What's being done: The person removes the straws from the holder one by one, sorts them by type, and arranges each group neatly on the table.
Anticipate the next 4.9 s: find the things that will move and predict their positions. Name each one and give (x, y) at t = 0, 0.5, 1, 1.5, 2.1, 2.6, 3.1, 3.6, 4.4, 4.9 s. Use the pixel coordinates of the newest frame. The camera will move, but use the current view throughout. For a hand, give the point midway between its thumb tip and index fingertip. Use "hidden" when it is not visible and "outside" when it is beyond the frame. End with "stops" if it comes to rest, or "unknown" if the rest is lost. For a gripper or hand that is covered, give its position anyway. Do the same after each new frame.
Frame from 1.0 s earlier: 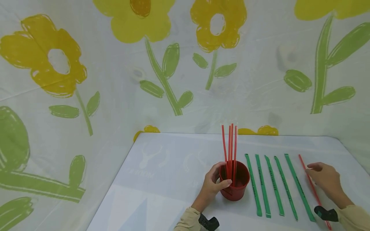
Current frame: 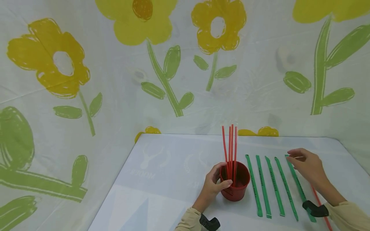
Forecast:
red wrapped straw: (236, 156) (236, 156) (236, 156) (236, 156) (235, 156) (232, 155) (238, 152) (248, 148) (270, 137) (284, 134)
right hand: (288, 155) (276, 152) (260, 148) (246, 145) (236, 145) (233, 147) (240, 143) (251, 138) (278, 128) (292, 125)

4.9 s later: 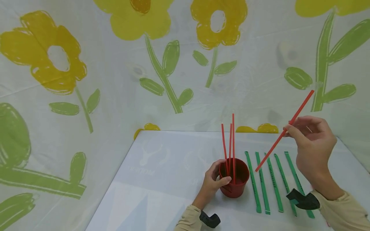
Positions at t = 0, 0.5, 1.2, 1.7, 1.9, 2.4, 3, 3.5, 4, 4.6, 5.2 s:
red wrapped straw: (285, 131) (305, 131) (317, 141) (319, 153) (320, 157) (319, 163) (319, 172) (318, 178) (317, 180) (316, 177) (316, 177)
right hand: (293, 122) (311, 120) (325, 127) (327, 137) (325, 141) (326, 148) (324, 157) (322, 164) (320, 171) (314, 159) (288, 148)

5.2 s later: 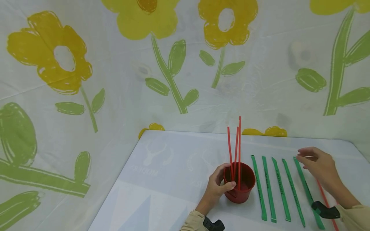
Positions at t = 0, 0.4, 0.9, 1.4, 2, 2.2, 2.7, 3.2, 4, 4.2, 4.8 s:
red wrapped straw: (239, 153) (239, 153) (239, 153) (239, 153) (239, 153) (240, 153) (249, 148) (259, 143) (282, 135) (290, 135) (303, 143)
right hand: (297, 153) (282, 147) (262, 142) (248, 142) (240, 142) (239, 142) (250, 138) (263, 134) (287, 128) (295, 129) (306, 135)

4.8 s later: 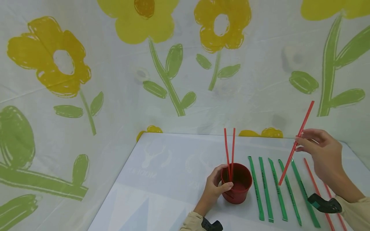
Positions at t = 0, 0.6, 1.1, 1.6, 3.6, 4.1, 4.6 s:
red wrapped straw: (297, 143) (307, 147) (319, 154) (326, 162) hidden hidden (348, 192)
right hand: (300, 135) (312, 140) (322, 145) (331, 150) unknown

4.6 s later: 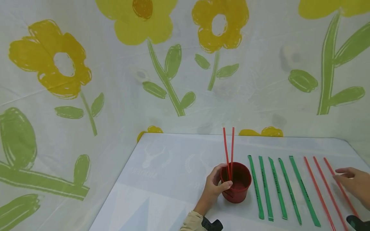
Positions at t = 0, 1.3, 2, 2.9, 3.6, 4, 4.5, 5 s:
red wrapped straw: (232, 154) (232, 154) (232, 154) (241, 150) (268, 134) (292, 134) (314, 146) (331, 155)
right hand: (341, 178) (278, 149) (246, 143) (241, 137) (275, 120) (298, 118) (316, 124) (329, 129)

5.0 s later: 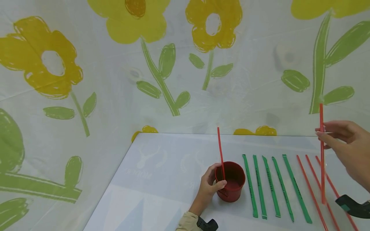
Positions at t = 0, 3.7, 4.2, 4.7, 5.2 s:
red wrapped straw: (322, 153) hidden hidden (338, 180) (338, 180)

